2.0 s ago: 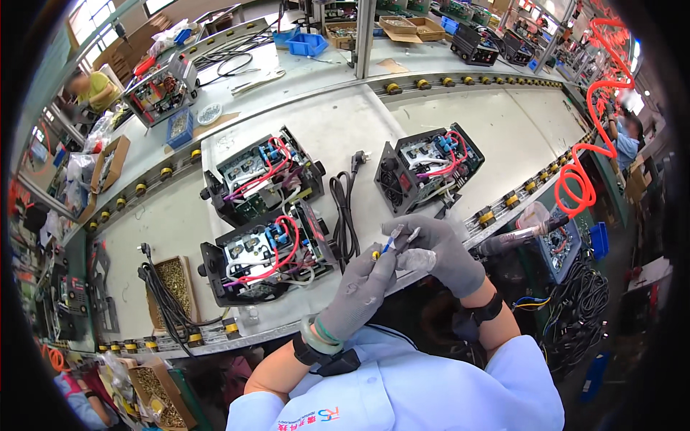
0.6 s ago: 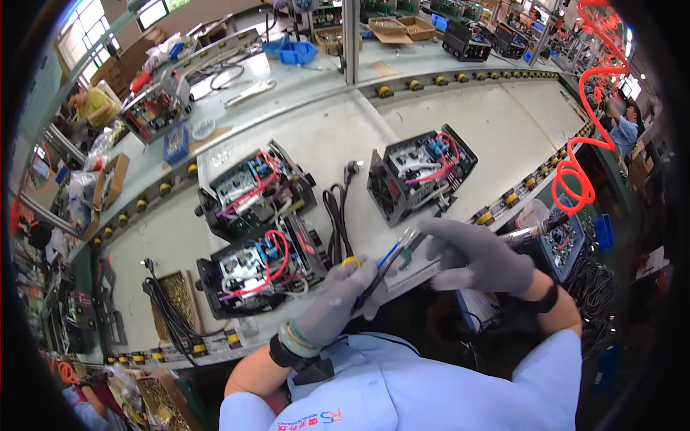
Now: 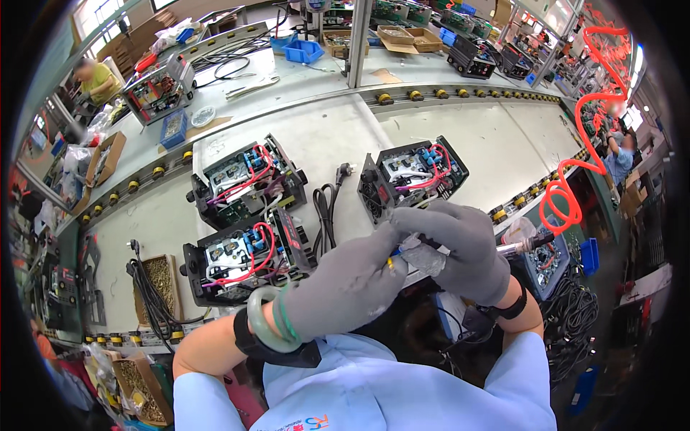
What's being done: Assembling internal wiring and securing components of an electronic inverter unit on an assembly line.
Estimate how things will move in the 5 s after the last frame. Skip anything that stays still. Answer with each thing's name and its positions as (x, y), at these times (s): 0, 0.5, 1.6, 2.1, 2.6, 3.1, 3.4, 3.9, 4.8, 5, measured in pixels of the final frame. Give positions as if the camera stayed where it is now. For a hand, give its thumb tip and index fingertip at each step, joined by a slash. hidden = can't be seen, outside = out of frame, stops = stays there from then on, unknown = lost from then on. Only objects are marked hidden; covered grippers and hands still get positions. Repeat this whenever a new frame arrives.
black power cord with blue and yellow wire ends: (326, 224) (319, 221) (327, 207) (328, 203) (329, 211) (328, 242) (325, 241) (328, 242) stops
left hand: (392, 260)/(403, 237) (390, 244)/(386, 221) (381, 239)/(387, 247) (372, 221)/(380, 240) (392, 236)/(400, 257) (356, 183)/(352, 200) (352, 183)/(352, 198) (352, 185)/(344, 194) (361, 157)/(361, 184) (360, 145)/(357, 173)
right hand: (407, 250)/(395, 216) (382, 217)/(376, 212) (387, 237)/(387, 215) (385, 232)/(387, 218) (398, 240)/(391, 227) (383, 169)/(376, 156) (386, 173)/(379, 161) (383, 175)/(374, 162) (383, 177)/(373, 171) (387, 175)/(379, 171)

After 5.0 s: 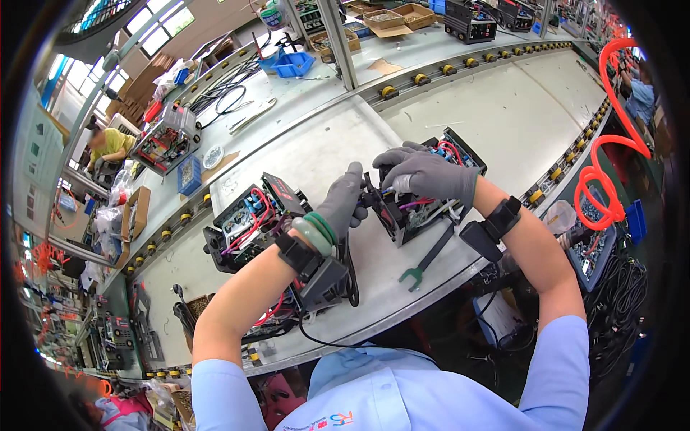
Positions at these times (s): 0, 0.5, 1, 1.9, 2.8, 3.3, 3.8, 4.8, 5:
black power cord with blue and yellow wire ends: (349, 267) (349, 268) (345, 265) (342, 255) (341, 256) (345, 278) (344, 267) (340, 229) (342, 232)
left hand: (358, 161)/(365, 190) (348, 231)/(358, 231) (369, 201)/(378, 197) (369, 190)/(372, 215) (389, 161)/(383, 149) (410, 158)/(407, 164) (395, 175)/(391, 192) (398, 239)/(385, 255) (400, 248)/(385, 264)
right hand: (394, 188)/(386, 184) (385, 193)/(397, 185) (409, 155)/(418, 156) (439, 142)/(431, 143) (426, 147)/(433, 152) (409, 145)/(409, 132) (401, 182)/(399, 176) (400, 204)/(400, 199) (410, 218)/(406, 212)

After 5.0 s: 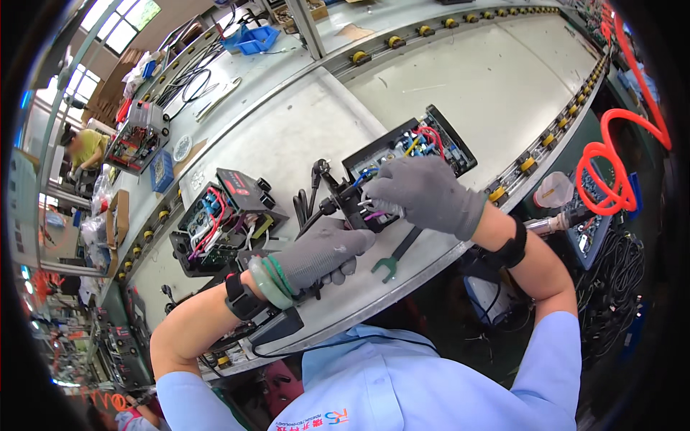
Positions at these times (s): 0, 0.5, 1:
black power cord with blue and yellow wire ends: (308, 222) (311, 202) (303, 207)
black inverter end panel with fan grille: (349, 209) (335, 192) (330, 205)
left hand: (374, 236)/(358, 255) (357, 222)/(349, 235) (352, 236)/(351, 233)
right hand: (384, 199)/(379, 193) (379, 183)/(377, 181) (380, 193)/(379, 193)

